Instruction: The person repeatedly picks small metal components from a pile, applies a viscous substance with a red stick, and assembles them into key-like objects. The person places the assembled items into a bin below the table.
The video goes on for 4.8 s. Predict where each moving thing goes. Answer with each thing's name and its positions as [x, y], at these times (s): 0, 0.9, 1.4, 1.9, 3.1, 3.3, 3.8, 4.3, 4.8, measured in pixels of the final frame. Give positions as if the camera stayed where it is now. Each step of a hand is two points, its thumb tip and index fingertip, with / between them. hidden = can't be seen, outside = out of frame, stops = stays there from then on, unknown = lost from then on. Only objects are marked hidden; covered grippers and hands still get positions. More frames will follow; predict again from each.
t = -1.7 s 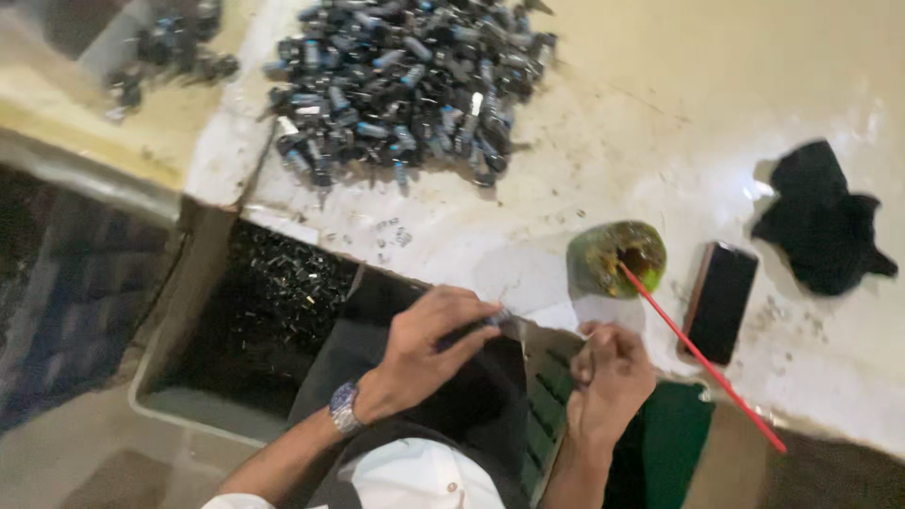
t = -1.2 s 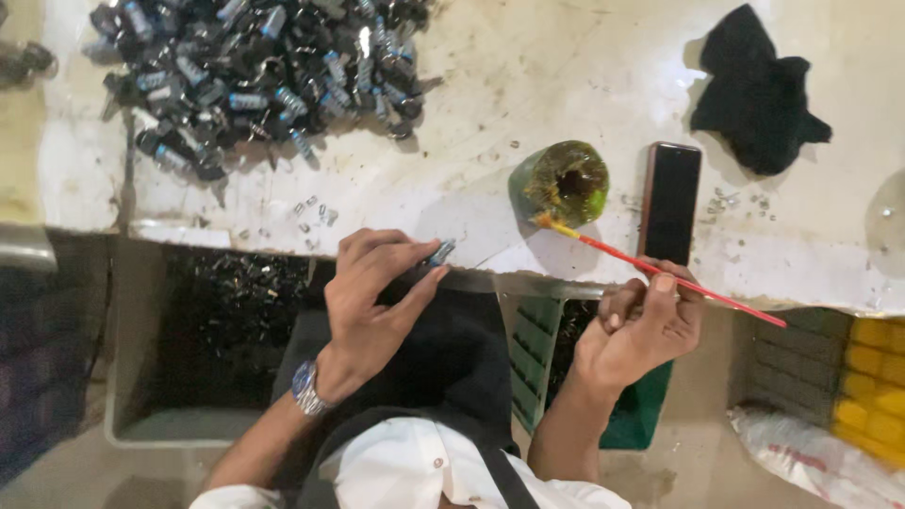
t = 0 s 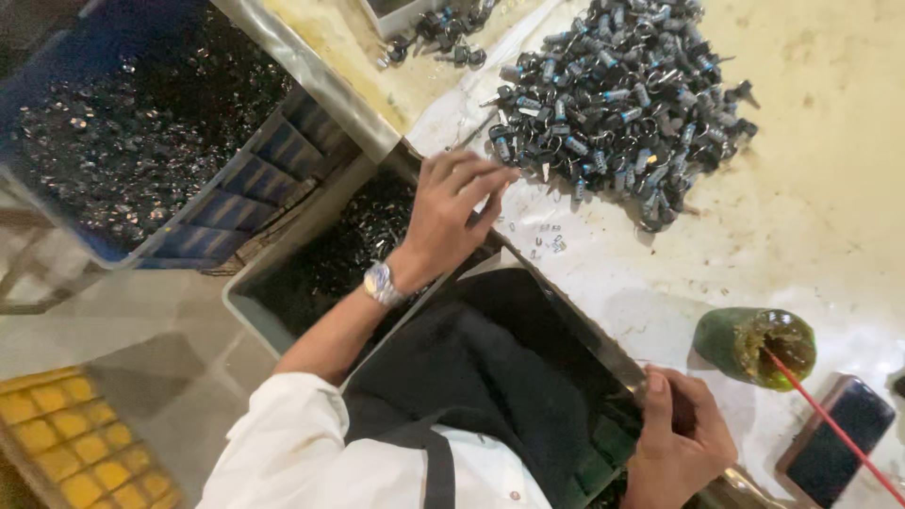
lock cylinder with key: [501, 184] hidden hidden [466, 107] [469, 106] hidden hidden hidden hidden
lock cylinder with key: hidden hidden hidden hidden hidden hidden hidden [591, 177] [579, 306]
left hand: [497, 194]/[508, 173] [495, 81]/[488, 56] [502, 73]/[497, 62] [502, 82]/[495, 76] [507, 85]/[505, 70] [535, 133]/[538, 124] [640, 218]/[665, 212] [607, 195]/[608, 184] [583, 307]/[589, 294]
right hand: [656, 371]/[657, 373] outside outside outside unknown

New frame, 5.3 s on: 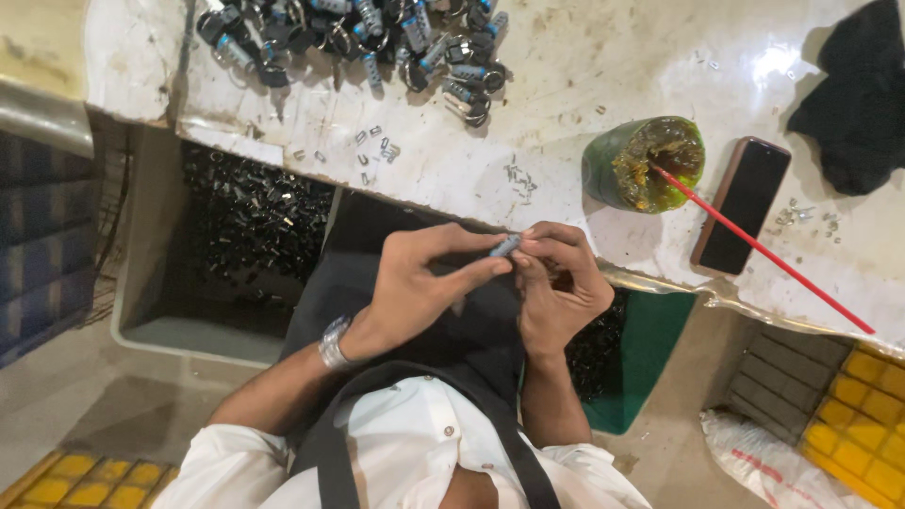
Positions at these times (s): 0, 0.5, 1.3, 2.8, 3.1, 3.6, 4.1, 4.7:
red-handled brush: [764, 249] [764, 249] [782, 301] [747, 246] stops
lock cylinder with key: hidden hidden hidden [396, 143] [435, 162] [500, 255] [502, 268] [506, 277]
left hand: [494, 262]/[498, 238] [496, 264]/[508, 258] [504, 250]/[502, 217] [411, 158]/[406, 131] [431, 179]/[423, 154] [489, 272]/[493, 241] [492, 289]/[488, 259] [496, 294]/[496, 269]
right hand: [517, 246]/[529, 244] [516, 262]/[534, 250] [762, 289]/[751, 281] [510, 246]/[527, 211] [537, 258]/[549, 253] [523, 273]/[528, 272] [520, 263]/[531, 264] [520, 274]/[535, 273]

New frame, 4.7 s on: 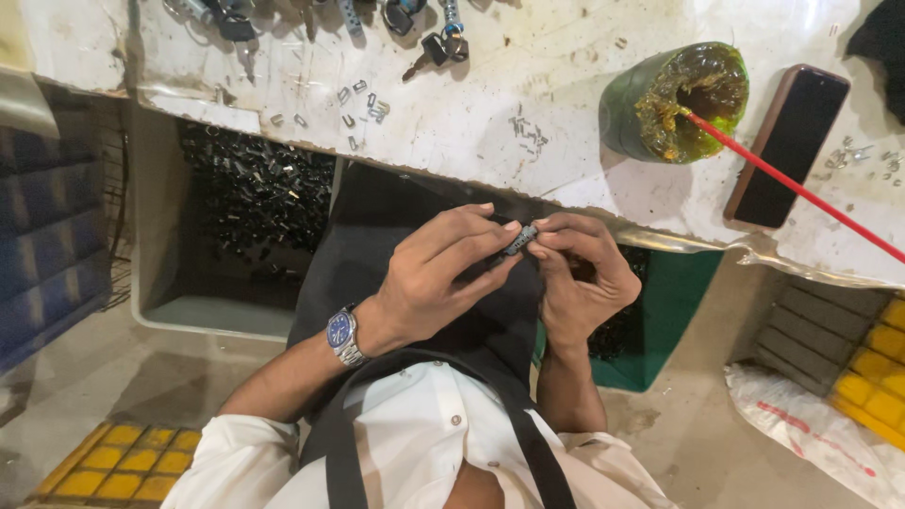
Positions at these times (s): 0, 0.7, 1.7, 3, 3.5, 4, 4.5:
red-handled brush: [802, 191] [802, 191] [802, 191] [720, 236] [814, 206] stops
lock cylinder with key: hidden hidden [517, 227] [518, 202] hidden hidden hidden
lock cylinder with key: hidden hidden hidden hidden hidden [383, 84] [495, 199]
left hand: [509, 259]/[507, 232] [465, 58]/[433, 23] [516, 242]/[505, 220] [511, 218]/[509, 187] [374, 163]/[377, 131] [393, 108]/[377, 74] [490, 217]/[485, 179]
right hand: [535, 236]/[552, 234] [546, 231]/[559, 224] [531, 224]/[545, 220] [714, 242]/[713, 235] [690, 190]/[688, 183] [514, 198]/[536, 157] [543, 201]/[553, 188]

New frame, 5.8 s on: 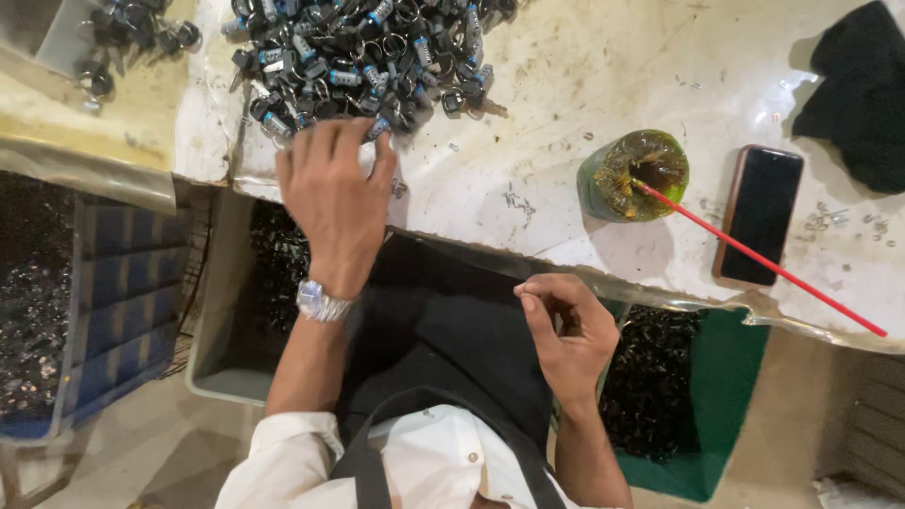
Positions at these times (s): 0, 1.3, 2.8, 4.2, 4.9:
red-handled brush: [761, 259] [749, 256] [720, 285] [720, 285] [758, 312]
lock cylinder with key: [378, 129] [488, 252] hidden hidden hidden
left hand: [385, 133]/[365, 122] [476, 272]/[487, 233] [357, 98]/[354, 77] [500, 288]/[495, 257] [494, 280]/[487, 251]
right hand: [528, 293]/[533, 286] [724, 258]/[743, 245] [574, 273]/[581, 263] [521, 278]/[534, 272] [743, 303]/[744, 293]

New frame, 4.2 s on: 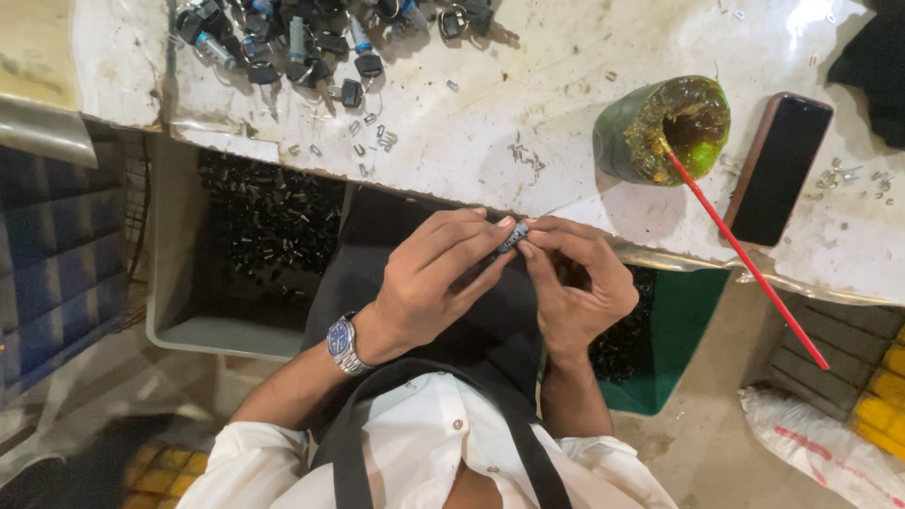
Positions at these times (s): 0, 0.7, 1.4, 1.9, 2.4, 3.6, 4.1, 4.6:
red-handled brush: [747, 259] [787, 289] [768, 248] [762, 258] stops
lock cylinder with key: [513, 238] [497, 230] [392, 221] hidden hidden hidden hidden hidden
lock cylinder with key: hidden hidden hidden [370, 47] [373, 203] [464, 225] hidden hidden
left hand: [504, 255]/[504, 223] [498, 245]/[493, 214] [396, 229]/[389, 205] [384, 75]/[343, 50] [394, 196]/[375, 174] [441, 235]/[442, 220] unknown
right hand: [523, 239]/[541, 234] [759, 271]/[762, 259] [756, 241]/[753, 236] [556, 236]/[563, 223] [518, 201]/[531, 178] [498, 254]/[508, 236] [481, 262]/[495, 240] [478, 257]/[481, 236]

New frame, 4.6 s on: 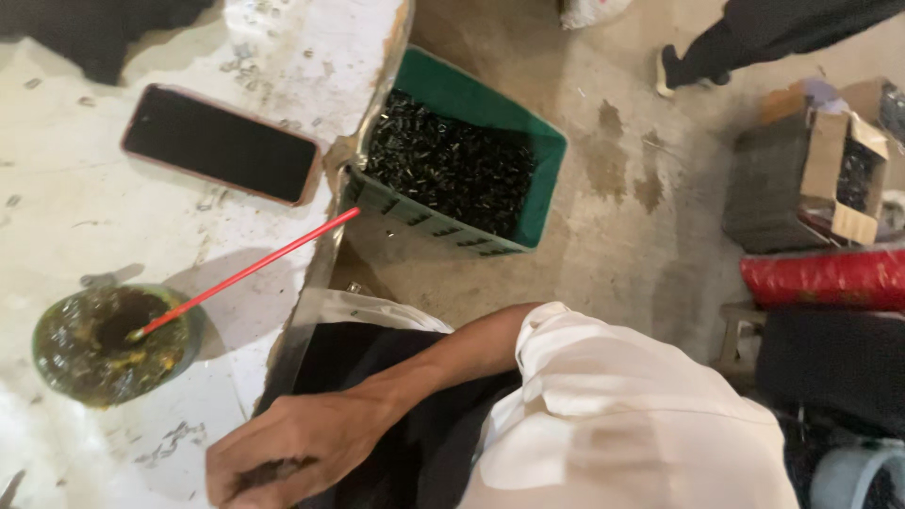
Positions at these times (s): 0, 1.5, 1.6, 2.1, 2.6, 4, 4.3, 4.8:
red-handled brush: [247, 271] [215, 286] [241, 266] [241, 363] [158, 307] outside stops
lock cylinder with key: hidden hidden hidden hidden hidden [236, 497] outside hidden
left hand: [255, 471]/[225, 483] outside outside outside outside [253, 505]/outside outside outside
right hand: outside/[231, 504] [230, 269]/[216, 253] [241, 239]/[229, 229] [275, 312]/[270, 307] [220, 252]/[229, 246] [246, 461]/[235, 460] [241, 441]/[236, 437] [256, 475]/[251, 468]

